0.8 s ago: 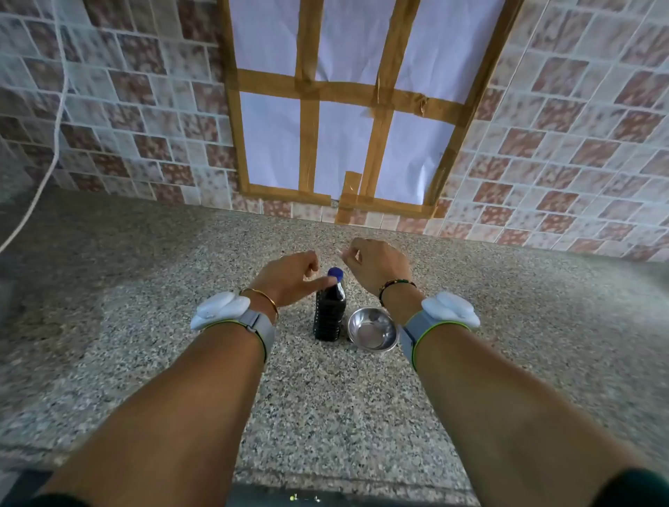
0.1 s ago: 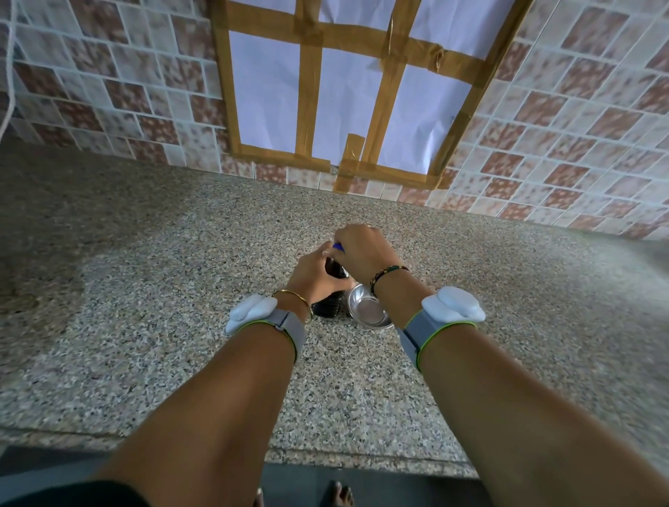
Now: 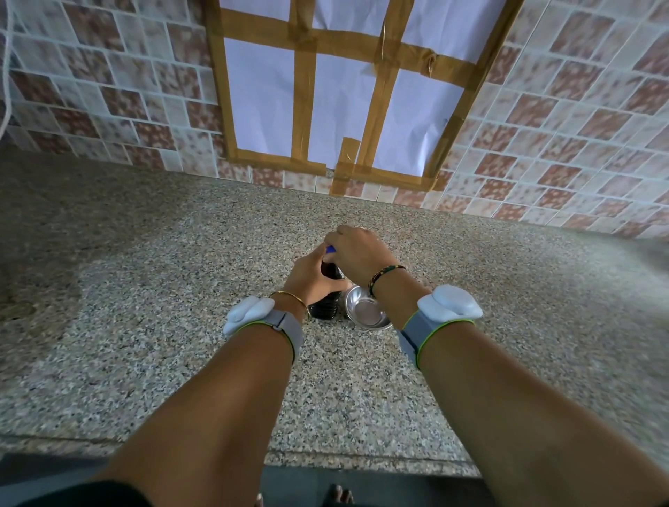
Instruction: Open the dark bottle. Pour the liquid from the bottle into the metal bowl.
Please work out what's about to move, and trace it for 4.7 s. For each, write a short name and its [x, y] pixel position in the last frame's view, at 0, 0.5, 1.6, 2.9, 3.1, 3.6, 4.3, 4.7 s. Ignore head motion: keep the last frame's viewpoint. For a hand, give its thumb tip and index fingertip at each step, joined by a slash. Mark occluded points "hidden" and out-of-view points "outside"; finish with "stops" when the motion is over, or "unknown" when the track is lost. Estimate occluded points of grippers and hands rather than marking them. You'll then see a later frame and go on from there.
dark glass bottle: [327, 292] [328, 291] [330, 295] [332, 308] [333, 308] [334, 306] stops
blue bottle cap: [331, 250] [333, 248] [417, 283] [421, 290] stops
left hand: [348, 284]/[338, 256] [350, 284]/[336, 260] [349, 307]/[337, 278] [337, 324]/[329, 297] stops
right hand: [328, 253]/[332, 250] [334, 255]/[349, 260] [413, 293]/[414, 276] [413, 298]/[415, 284] stops

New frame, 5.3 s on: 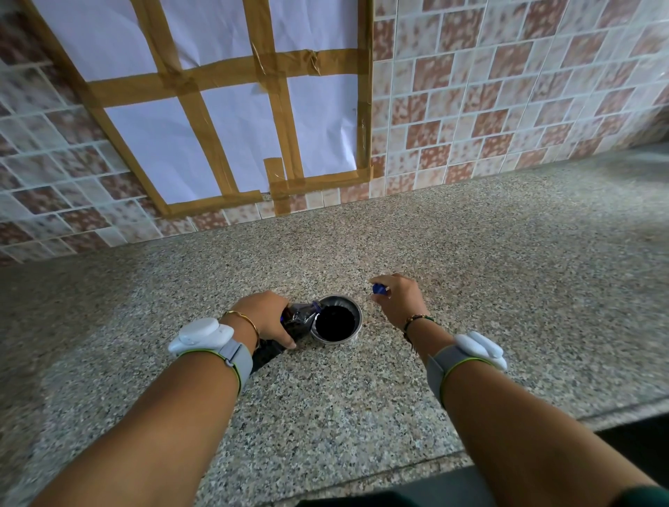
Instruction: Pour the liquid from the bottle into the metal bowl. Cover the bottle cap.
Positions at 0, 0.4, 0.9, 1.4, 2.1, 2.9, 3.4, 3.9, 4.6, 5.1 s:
dark glass bottle: [287, 330] [286, 330] [287, 331] [286, 333] [290, 332] [279, 334] [278, 319] stops
blue bottle cap: [378, 289] [379, 288] [380, 290] [380, 291] [380, 289] [345, 274] [285, 273] [268, 283] stops
left hand: [295, 348]/[282, 320] [294, 348]/[281, 320] [295, 348]/[282, 320] [295, 349]/[283, 322] [297, 347]/[282, 321] [299, 339]/[281, 320] [292, 319]/[279, 296] [292, 324]/[281, 293] [292, 325]/[280, 292] [290, 332]/[281, 293]
right hand: [374, 298]/[372, 283] [374, 298]/[373, 283] [375, 299]/[373, 284] [376, 300]/[373, 286] [375, 300]/[373, 284] [343, 286]/[340, 271] [288, 288]/[276, 269] [277, 283]/[261, 284] [263, 287]/[277, 278] [252, 288]/[288, 287]

